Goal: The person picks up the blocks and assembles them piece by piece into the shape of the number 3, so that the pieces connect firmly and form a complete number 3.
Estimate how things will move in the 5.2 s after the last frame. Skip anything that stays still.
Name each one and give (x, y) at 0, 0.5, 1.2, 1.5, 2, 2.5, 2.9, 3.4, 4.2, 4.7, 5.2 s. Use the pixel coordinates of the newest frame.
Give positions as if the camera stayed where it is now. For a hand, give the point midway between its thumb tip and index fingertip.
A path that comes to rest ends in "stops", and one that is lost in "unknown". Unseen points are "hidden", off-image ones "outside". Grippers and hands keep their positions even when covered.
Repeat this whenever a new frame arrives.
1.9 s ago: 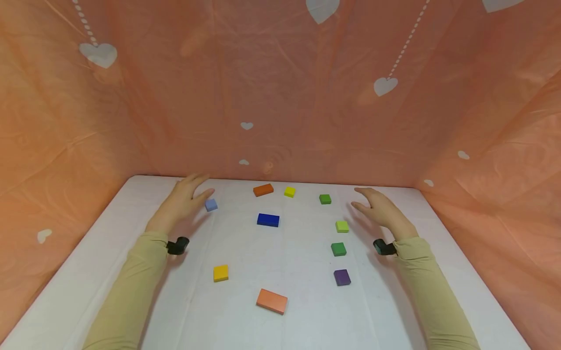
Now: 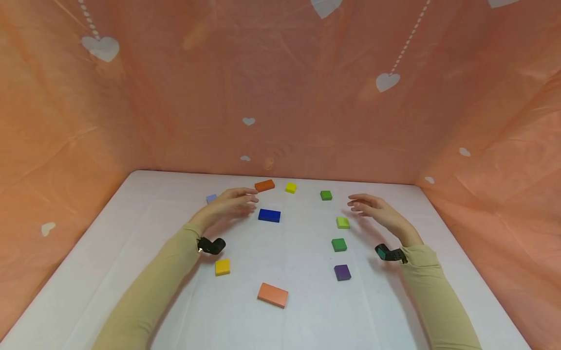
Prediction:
lime green square block: (343, 223) (343, 223) (343, 223) (343, 223) (343, 223) (343, 223) (343, 222) (342, 222) (340, 219) (331, 214) (316, 213)
left hand: (251, 197) (256, 203) (259, 211) (261, 211) stops
right hand: (349, 203) (345, 210) (341, 216) (341, 218) (340, 222) (339, 222) (339, 223) (339, 223) (337, 219) (329, 214) (313, 214)

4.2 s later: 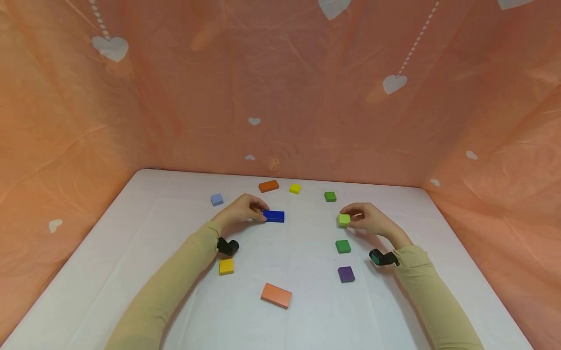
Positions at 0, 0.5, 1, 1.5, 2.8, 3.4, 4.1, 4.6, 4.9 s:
lime green square block: (344, 221) (335, 215) (320, 214) (306, 213) (294, 217) stops
right hand: (340, 220) (333, 216) (317, 215) (302, 213) (289, 217) stops

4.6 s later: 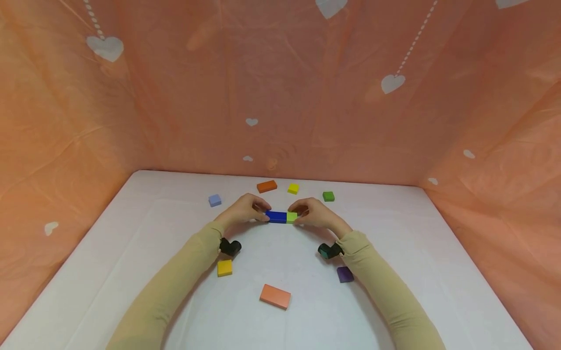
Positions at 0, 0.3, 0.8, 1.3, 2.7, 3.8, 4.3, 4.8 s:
right hand: (287, 218) (288, 216) (293, 210) (312, 203) (344, 228) (340, 242) (339, 244) (337, 246)

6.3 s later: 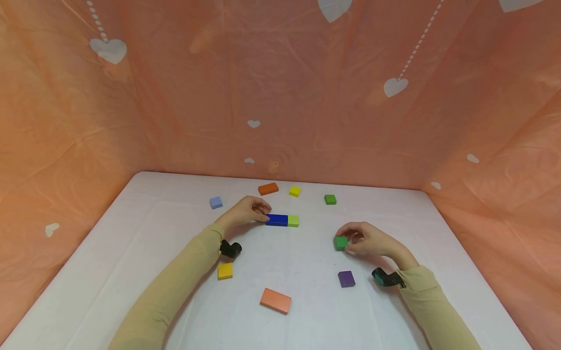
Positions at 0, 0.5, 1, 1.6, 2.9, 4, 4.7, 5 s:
dark green square block: (341, 243) (334, 229) (322, 217) (308, 211) (299, 210) stops
right hand: (338, 243) (330, 230) (319, 218) (305, 211) (295, 211) stops

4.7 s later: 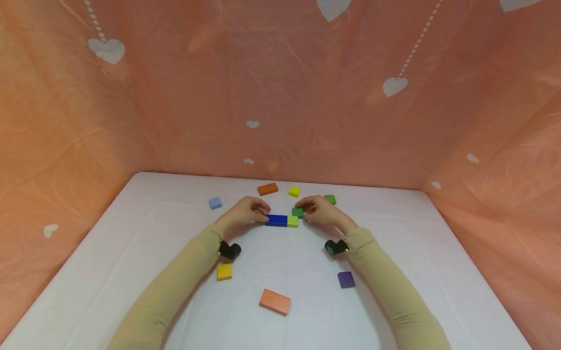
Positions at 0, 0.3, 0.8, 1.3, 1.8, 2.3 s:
right hand: (296, 213) (296, 213) (296, 213) (300, 206) (317, 192) (332, 187)

